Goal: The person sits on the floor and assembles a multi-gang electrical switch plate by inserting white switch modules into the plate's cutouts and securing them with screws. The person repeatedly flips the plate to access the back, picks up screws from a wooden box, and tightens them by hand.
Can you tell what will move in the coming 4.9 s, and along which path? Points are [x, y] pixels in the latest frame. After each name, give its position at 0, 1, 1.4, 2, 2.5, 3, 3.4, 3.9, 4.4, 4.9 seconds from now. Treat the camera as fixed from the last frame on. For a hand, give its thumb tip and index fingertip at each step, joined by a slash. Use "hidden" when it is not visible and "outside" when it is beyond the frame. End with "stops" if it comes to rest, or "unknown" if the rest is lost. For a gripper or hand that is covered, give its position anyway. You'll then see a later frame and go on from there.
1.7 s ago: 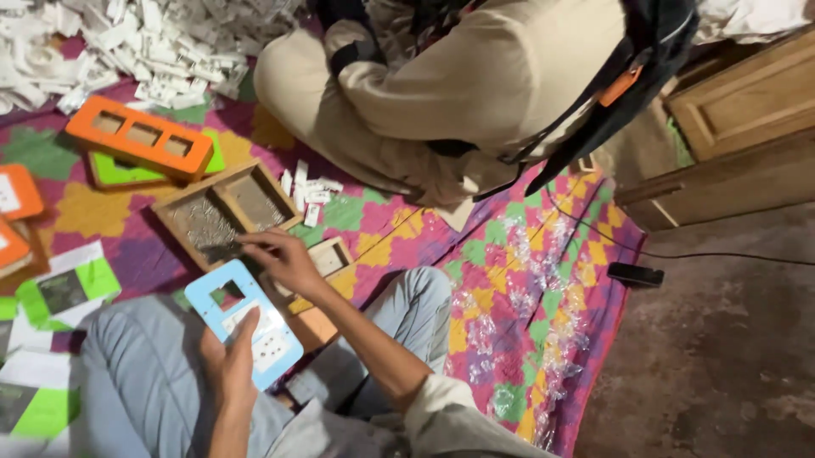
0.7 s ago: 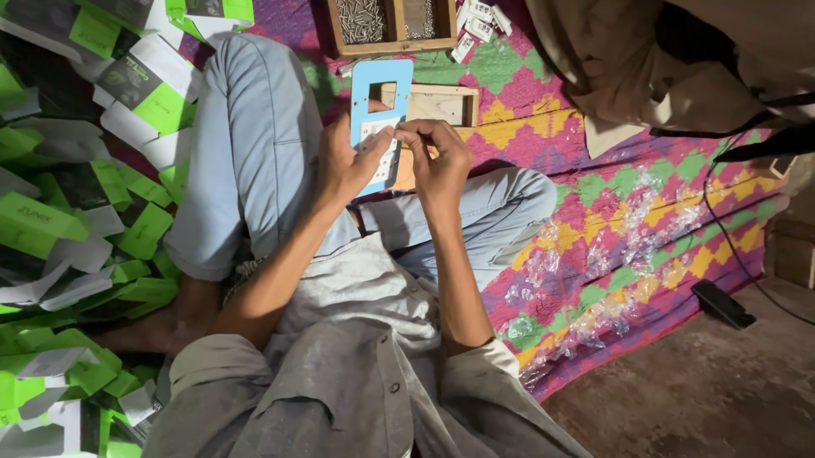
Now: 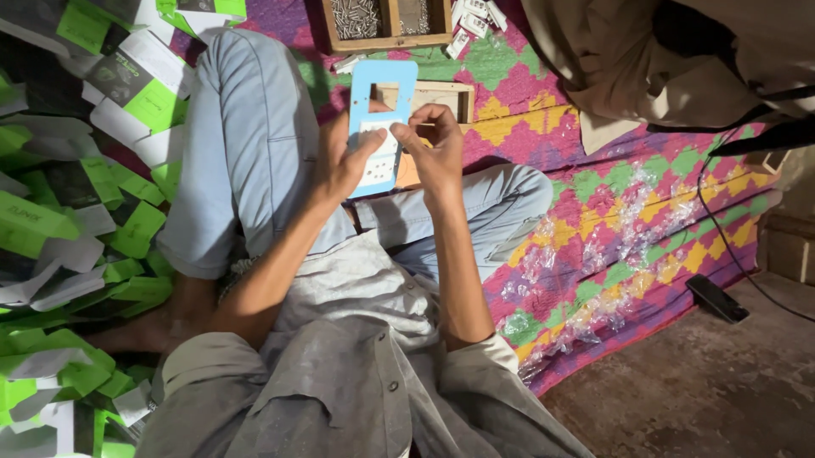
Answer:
blue and cream switch plate: [381, 127] [423, 125] [425, 144] [425, 158] [322, 93] [326, 95] [331, 95] [337, 93] [346, 91] [347, 86]
small metal fastener: hidden hidden hidden hidden hidden hidden hidden hidden [408, 93] [372, 98]
left hand: [382, 132]/[384, 114] [422, 200]/[418, 118] [417, 192]/[431, 133] [430, 199]/[406, 136] [285, 105]/[355, 96] [280, 94]/[354, 82] [284, 89]/[357, 79] [291, 87]/[362, 81] [308, 82]/[370, 81] [313, 76]/[362, 75]
right hand: [396, 127]/[412, 122] [466, 145]/[460, 133] [473, 147]/[467, 141] [483, 102]/[468, 113] [418, 23]/[406, 9] [422, 29]/[415, 22] [427, 30]/[407, 17] [420, 27]/[420, 13] [417, 96]/[414, 86] [380, 112]/[379, 97]

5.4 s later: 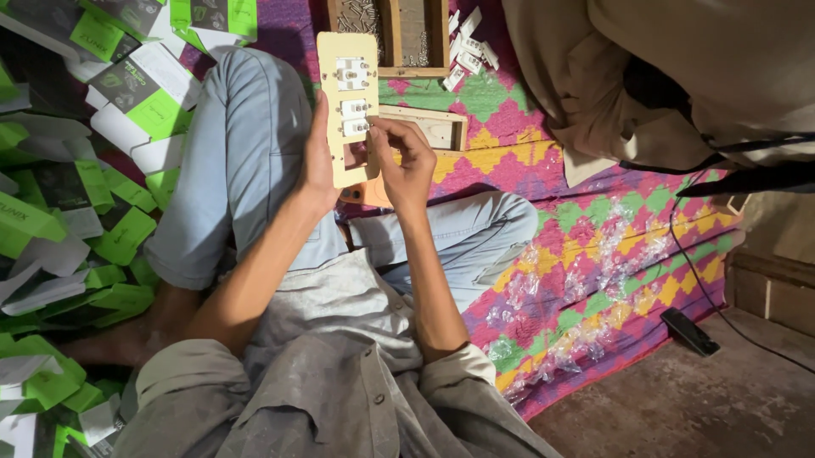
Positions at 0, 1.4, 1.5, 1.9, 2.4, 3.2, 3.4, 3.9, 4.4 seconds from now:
right hand: [374, 132]/[373, 119] [373, 129]/[379, 122] [373, 130]/[379, 123] [372, 130]/[376, 121] [371, 130]/[380, 123] [372, 129]/[379, 120] [372, 129]/[381, 122] [364, 145]/[375, 136] [360, 163]/[377, 135]

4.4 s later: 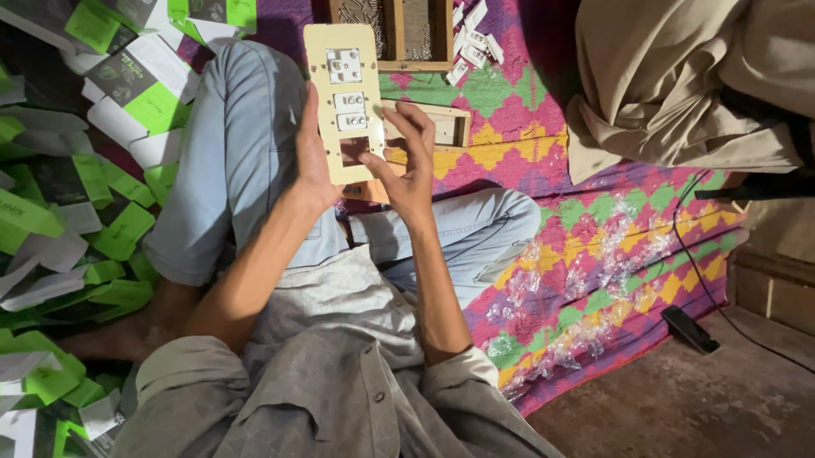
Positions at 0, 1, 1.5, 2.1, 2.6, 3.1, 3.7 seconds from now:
blue and cream switch plate: [346, 103] [343, 103] [346, 103] [419, 168] [426, 166] [421, 165] [430, 178]
left hand: [305, 88]/[360, 90] [306, 85]/[360, 88] [309, 86]/[359, 88] [420, 197]/[400, 131] [410, 189]/[393, 126] [408, 176]/[386, 127] [419, 193]/[398, 131]
right hand: [362, 158]/[379, 130] [361, 154]/[377, 133] [361, 153]/[381, 130] [460, 172]/[454, 160] [468, 181]/[455, 166] [497, 187]/[458, 163] [460, 165]/[453, 158]

